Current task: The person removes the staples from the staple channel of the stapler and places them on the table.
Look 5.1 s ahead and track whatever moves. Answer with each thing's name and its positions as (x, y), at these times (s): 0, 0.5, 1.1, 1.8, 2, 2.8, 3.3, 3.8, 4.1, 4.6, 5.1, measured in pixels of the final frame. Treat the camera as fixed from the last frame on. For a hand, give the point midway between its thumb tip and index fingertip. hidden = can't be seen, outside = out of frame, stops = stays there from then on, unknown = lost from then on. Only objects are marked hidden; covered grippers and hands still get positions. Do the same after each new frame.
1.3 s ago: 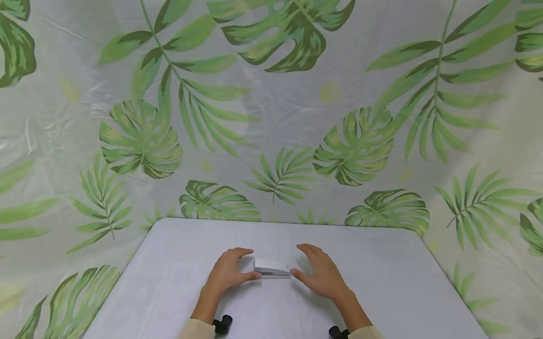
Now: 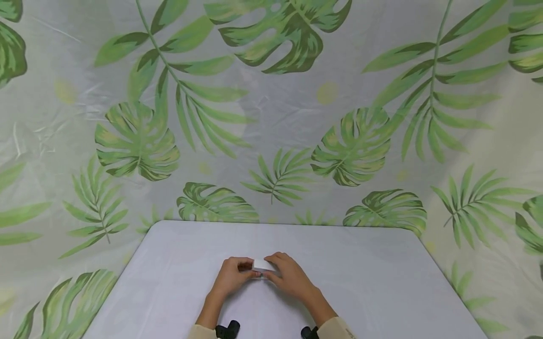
white stapler: (266, 268) (266, 268) (274, 269) (282, 271) (284, 272) (287, 272) (287, 272) (283, 273) (279, 273) (274, 273) (271, 273)
right hand: (268, 265) (269, 262) (282, 257) (301, 258) (306, 261) (315, 270) (313, 268) (297, 266) (289, 268) (283, 271) (279, 272)

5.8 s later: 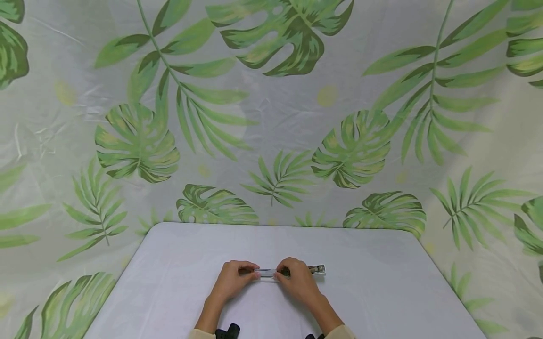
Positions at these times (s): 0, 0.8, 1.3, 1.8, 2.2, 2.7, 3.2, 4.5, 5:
white stapler: (270, 275) (273, 275) (281, 275) (286, 274) stops
silver strip of staples: (271, 272) (275, 271) (291, 265) (307, 263) (322, 263) (333, 269) (334, 275) stops
right hand: (279, 271) (280, 268) (296, 263) (313, 262) (328, 261) (338, 267) (341, 272) (340, 278) (341, 277)

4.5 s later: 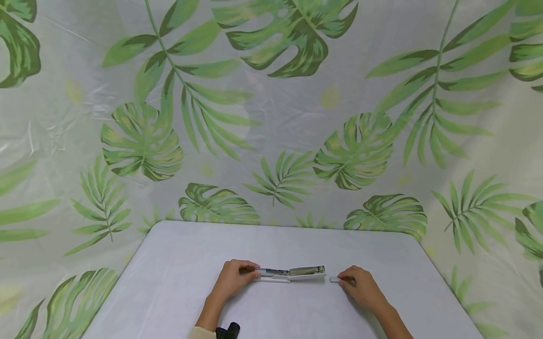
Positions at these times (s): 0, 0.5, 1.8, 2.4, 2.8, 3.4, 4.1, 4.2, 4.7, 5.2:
white stapler: (288, 273) (288, 274) (284, 275) (274, 275) (272, 275) (269, 276) (306, 271) stops
right hand: (341, 279) (341, 278) (298, 265) (281, 272) (279, 274) (276, 274) (269, 273) stops

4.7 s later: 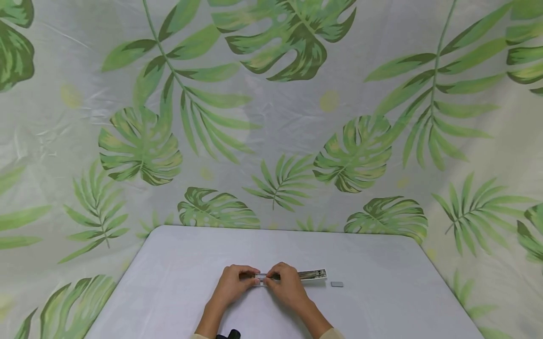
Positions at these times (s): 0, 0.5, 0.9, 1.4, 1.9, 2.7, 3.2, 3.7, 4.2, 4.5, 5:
white stapler: (306, 276) (306, 277) (306, 276) (305, 276) (304, 276) (276, 279) (285, 280) stops
silver strip of staples: (263, 276) (263, 276) (262, 276) (262, 274) (263, 274) (276, 271) (293, 267) (316, 262) (335, 262) (343, 267) (346, 275)
right hand: (269, 276) (269, 276) (268, 275) (266, 272) (268, 272) (283, 268) (299, 265) (321, 260) (340, 261) (348, 265) (352, 273)

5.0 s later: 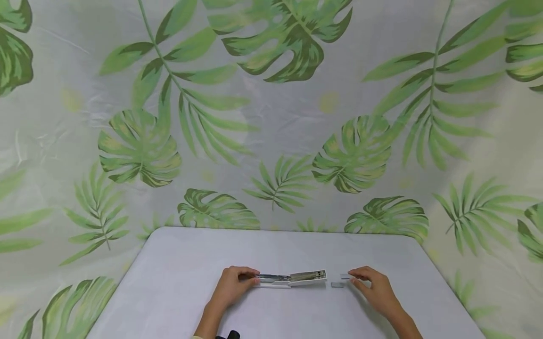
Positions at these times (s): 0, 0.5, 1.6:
right hand: (352, 274) (357, 280) (357, 283)

